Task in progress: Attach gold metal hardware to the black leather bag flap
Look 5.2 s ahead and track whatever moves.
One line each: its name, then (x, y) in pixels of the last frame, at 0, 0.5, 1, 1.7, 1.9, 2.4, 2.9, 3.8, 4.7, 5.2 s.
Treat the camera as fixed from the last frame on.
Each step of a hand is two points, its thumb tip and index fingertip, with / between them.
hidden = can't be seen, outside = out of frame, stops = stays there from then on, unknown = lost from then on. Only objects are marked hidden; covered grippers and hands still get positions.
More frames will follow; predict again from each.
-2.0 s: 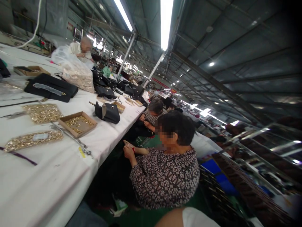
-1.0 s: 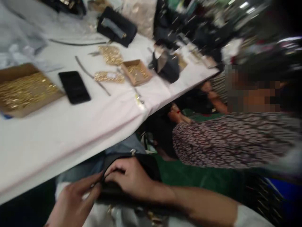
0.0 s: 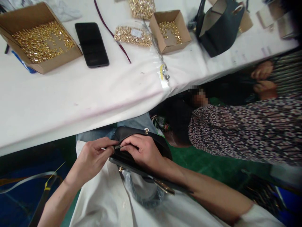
left hand: (114, 147)/(119, 146) (116, 148)/(119, 148) (116, 148)/(120, 147) (118, 148)/(123, 147) (118, 148)/(123, 146) (117, 148)/(122, 148) (121, 146)/(126, 142) (121, 139)/(127, 135) (124, 141)/(128, 141) (126, 139)/(129, 136)
right hand: (122, 147)/(121, 149) (125, 148)/(122, 150) (125, 147)/(122, 150) (125, 148)/(121, 150) (125, 146)/(122, 149) (124, 146)/(121, 145) (125, 142)/(126, 142) (133, 138)/(123, 133) (130, 138)/(125, 135) (134, 138)/(126, 131)

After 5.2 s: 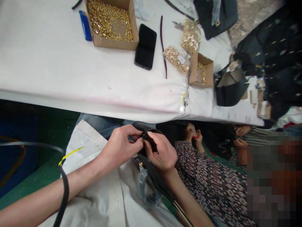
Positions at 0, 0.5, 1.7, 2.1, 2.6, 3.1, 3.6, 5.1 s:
black leather handbag with gold clasp: (152, 167) (154, 171) (160, 190) (161, 189) (153, 187) (150, 181) (153, 179) (148, 176)
left hand: (142, 139)/(145, 138) (148, 143)/(143, 132) (146, 152)/(143, 145) (145, 159)/(151, 150) (142, 159)/(130, 170) (143, 166)/(138, 135) (150, 155)/(144, 143) (134, 141)/(135, 144)
right hand: (147, 141)/(147, 133) (149, 142)/(145, 138) (152, 154)/(152, 138) (147, 149)/(145, 138) (144, 147)/(140, 138) (140, 143)/(142, 131) (142, 139)/(144, 130) (142, 144)/(137, 135)

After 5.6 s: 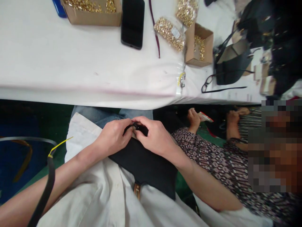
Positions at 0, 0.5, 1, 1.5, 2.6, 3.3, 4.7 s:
right hand: (138, 131)/(131, 122) (138, 129)/(132, 121) (137, 131)/(130, 123) (134, 129)/(129, 121) (133, 126)/(127, 121) (135, 128)/(128, 121) (130, 129)/(125, 123)

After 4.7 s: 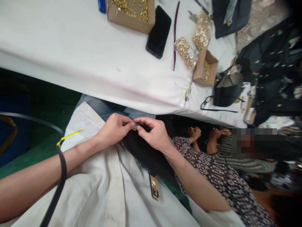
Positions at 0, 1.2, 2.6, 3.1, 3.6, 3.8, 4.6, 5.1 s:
left hand: (136, 124)/(134, 132) (132, 128)/(133, 133) (131, 127)/(130, 133) (126, 127)/(123, 136) (126, 127)/(125, 134) (128, 128)/(127, 135) (128, 134)/(130, 121) (134, 128)/(136, 125)
right hand: (138, 127)/(134, 121) (133, 128)/(131, 122) (130, 130)/(126, 123) (128, 129)/(121, 125) (127, 129)/(124, 125) (129, 129)/(126, 124) (136, 128)/(132, 121) (136, 126)/(134, 120)

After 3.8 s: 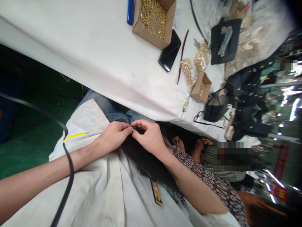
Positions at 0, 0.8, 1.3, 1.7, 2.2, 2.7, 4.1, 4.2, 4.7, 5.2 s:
left hand: (134, 129)/(131, 136) (133, 135)/(136, 123) (140, 130)/(141, 127) (143, 127)/(141, 131) (143, 126)/(138, 135) (142, 127)/(141, 131) (140, 130)/(140, 133) (140, 129)/(141, 132) (139, 129)/(141, 132) (139, 127)/(139, 132)
right hand: (134, 130)/(131, 125) (140, 130)/(137, 123) (141, 128)/(139, 123) (141, 128)/(140, 124) (141, 130)/(140, 122) stops

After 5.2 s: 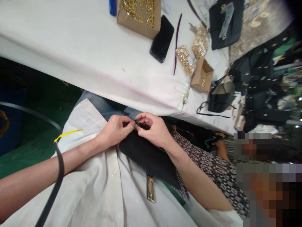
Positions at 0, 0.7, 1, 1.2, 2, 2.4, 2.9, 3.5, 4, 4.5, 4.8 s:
black leather handbag with gold clasp: (148, 155) (152, 151) (159, 150) (157, 152) (149, 151) (153, 154) (151, 153) stops
left hand: (134, 123)/(136, 129) (134, 123)/(135, 126) (140, 125)/(136, 125) (146, 129)/(138, 125) (136, 126)/(138, 129) (139, 126)/(135, 132) (139, 125)/(134, 131) (139, 126)/(136, 133) stops
right hand: (137, 128)/(136, 120) (138, 128)/(135, 117) (139, 127)/(137, 118) (142, 126)/(137, 119) (143, 128)/(137, 120) (145, 130)/(142, 122) (143, 132)/(142, 121) (147, 124)/(143, 129) (143, 130)/(140, 131) (140, 130)/(142, 133) (140, 130)/(140, 132)

